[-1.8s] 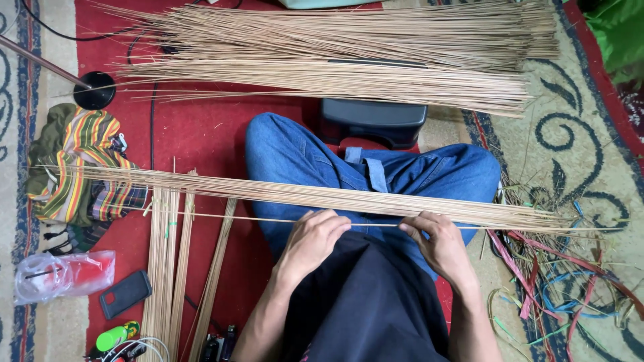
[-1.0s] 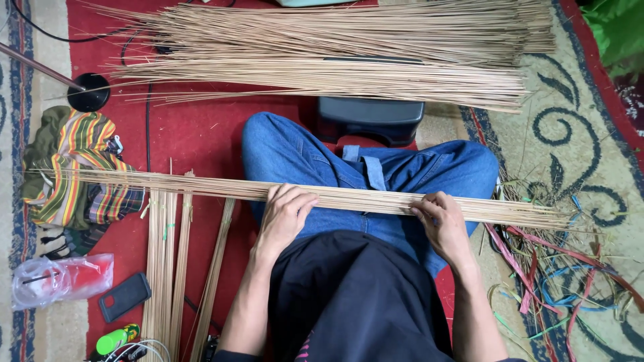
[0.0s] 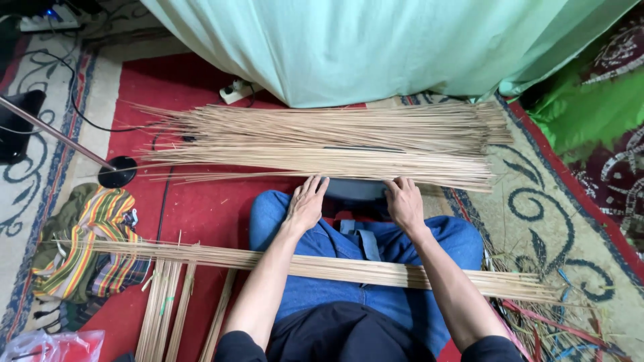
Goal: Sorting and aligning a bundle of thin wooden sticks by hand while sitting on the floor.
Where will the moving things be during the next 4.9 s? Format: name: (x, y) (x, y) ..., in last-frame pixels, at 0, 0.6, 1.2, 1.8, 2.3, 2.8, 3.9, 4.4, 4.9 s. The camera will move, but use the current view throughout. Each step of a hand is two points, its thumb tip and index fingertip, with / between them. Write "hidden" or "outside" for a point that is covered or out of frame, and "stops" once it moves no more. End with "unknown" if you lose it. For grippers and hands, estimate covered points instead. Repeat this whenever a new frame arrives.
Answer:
thin wooden stick: hidden hidden (345, 202) (320, 247) (329, 257) (340, 268) (362, 248) (379, 272) (345, 285)
left hand: (314, 207)/(327, 180) (312, 206)/(321, 182) (323, 202)/(319, 194) (339, 248)/(337, 244) (322, 270)/(322, 270) (284, 267)/(285, 268) (257, 272)/(263, 271) (264, 290)/(252, 281) (341, 285)/(345, 282)
right hand: (386, 192)/(384, 182) (388, 189)/(384, 186) (403, 215)/(401, 212) (382, 255)/(385, 255) (360, 277)/(362, 276) (395, 272)/(393, 273) (421, 271)/(419, 270) (412, 282)/(410, 280) (364, 289)/(362, 282)

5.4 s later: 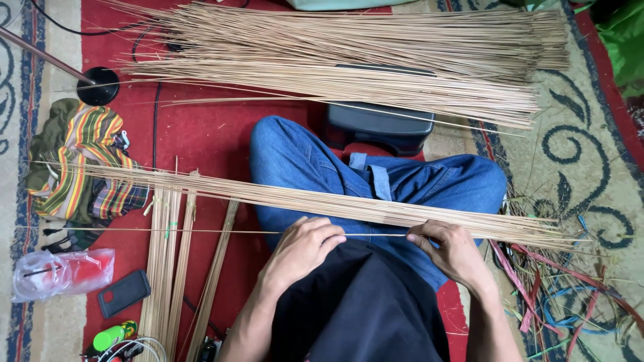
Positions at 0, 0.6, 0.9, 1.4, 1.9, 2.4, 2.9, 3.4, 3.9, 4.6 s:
thin wooden stick: (322, 234) (349, 223) (335, 224) (347, 215) hidden hidden hidden hidden hidden hidden
thin wooden stick: (357, 108) (357, 108) (357, 108) (357, 108) (357, 108) (357, 108) (357, 108) (360, 123) (355, 138) (381, 210)
left hand: (343, 237)/(345, 235) (334, 222)/(340, 222) (315, 225)/(316, 224) (351, 218)/(358, 215) (319, 203)/(322, 200) (321, 201)/(319, 197) (337, 144)/(346, 125) (336, 138)/(341, 115) (334, 134)/(333, 123) (361, 196)/(358, 196)
right hand: (409, 238)/(412, 241) (394, 230)/(392, 231) (426, 235)/(424, 233) (405, 227)/(403, 226) (438, 219)/(439, 217) (434, 215)/(440, 210) (404, 152)/(409, 137) (410, 135)/(410, 128) (422, 142)/(425, 143) (387, 198)/(401, 206)

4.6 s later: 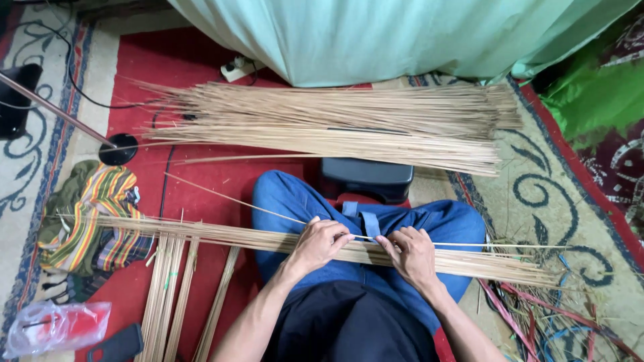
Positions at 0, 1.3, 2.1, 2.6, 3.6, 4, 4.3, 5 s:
thin wooden stick: (362, 237) (373, 236) (388, 235) (394, 247) (365, 256) (357, 253) (374, 241) (368, 241)
left hand: (352, 236)/(349, 237) (284, 244)/(286, 243) (273, 248)/(274, 249) (261, 251)/(264, 252) (330, 267)/(331, 264) (303, 268)/(302, 263) (260, 261)/(259, 261) (288, 257)/(282, 253)
right hand: (377, 239)/(390, 246) (411, 255)/(411, 257) (424, 256)/(422, 256) (415, 262)/(411, 260) (379, 272)/(375, 267) (407, 268)/(403, 264) (435, 260)/(432, 256) (425, 261)/(419, 262)

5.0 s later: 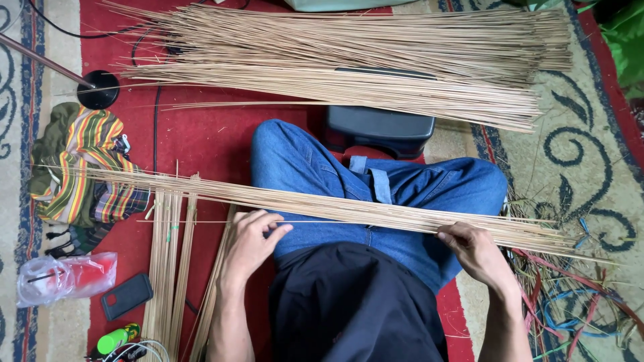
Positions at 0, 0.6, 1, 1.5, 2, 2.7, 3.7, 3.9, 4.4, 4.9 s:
thin wooden stick: (387, 225) (367, 225) (362, 222) (371, 224) hidden hidden hidden hidden hidden hidden
thin wooden stick: hidden hidden hidden hidden hidden hidden hidden (359, 110) (371, 154) (398, 229)
left hand: (291, 227)/(284, 222) (333, 223)/(337, 221) (331, 219)/(330, 215) (353, 220)/(354, 221) (353, 215)/(354, 213) (356, 206)/(355, 193) (310, 111)/(316, 107) (311, 108)/(316, 103) (319, 150)/(317, 148) (324, 227)/(325, 219)
right hand: (442, 235)/(435, 235) (430, 235)/(428, 238) (422, 230)/(419, 234) (416, 230)/(411, 231) (415, 225)/(415, 226) (413, 212)/(419, 209) (391, 114)/(391, 114) (392, 115)/(393, 115) (420, 165)/(424, 162) (414, 237)/(413, 234)

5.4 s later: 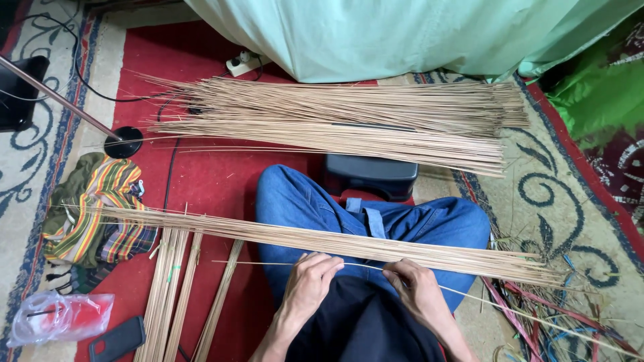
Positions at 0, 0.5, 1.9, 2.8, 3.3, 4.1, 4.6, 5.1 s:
thin wooden stick: (423, 279) (441, 261) (435, 268) (423, 277) (392, 263) (395, 262) (386, 267) (349, 259)
left hand: (340, 267)/(343, 261) (283, 254)/(285, 249) (296, 258)/(298, 262) (339, 265)/(332, 258) (334, 261)/(332, 259) (340, 260)/(333, 251) (352, 262)/(352, 263) (345, 259)/(345, 260)
right hand: (385, 276)/(384, 274) (425, 263)/(423, 258) (423, 269)/(416, 268) (389, 274)/(383, 272) (406, 267)/(401, 269) (404, 265)/(404, 265) (388, 269)/(385, 268) (410, 266)/(408, 266)

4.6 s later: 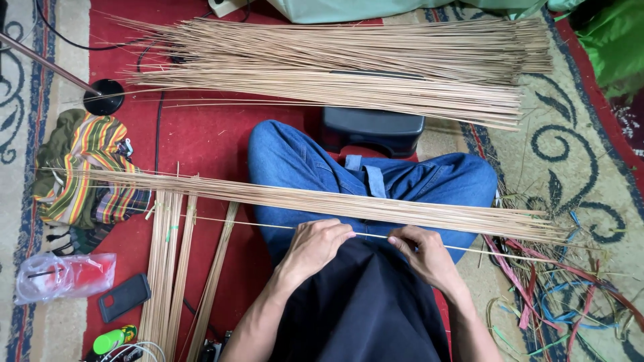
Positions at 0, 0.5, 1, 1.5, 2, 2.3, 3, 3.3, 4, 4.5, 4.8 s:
thin wooden stick: (387, 237) (349, 229) (361, 228) (365, 233) hidden hidden hidden hidden hidden hidden hidden
thin wooden stick: hidden hidden hidden hidden hidden hidden hidden hidden hidden (342, 163) (364, 199)
left hand: (352, 233)/(352, 233) (344, 229)/(345, 230) (338, 229)/(339, 228) (349, 231)/(347, 232) (319, 211)/(312, 211) (319, 205)/(312, 204) (324, 153)/(323, 145) (321, 132)/(324, 122) (324, 119)/(325, 116) (330, 160)/(326, 157) (331, 197)/(330, 199)
right hand: (390, 240)/(387, 238) (413, 236)/(411, 236) (410, 235)/(411, 230) (389, 243)/(391, 241) (425, 231)/(428, 230) (423, 227)/(426, 224) (404, 161)/(408, 158) (396, 127)/(397, 123) (398, 122)/(399, 121) (400, 171)/(403, 173) (397, 207)/(401, 208)

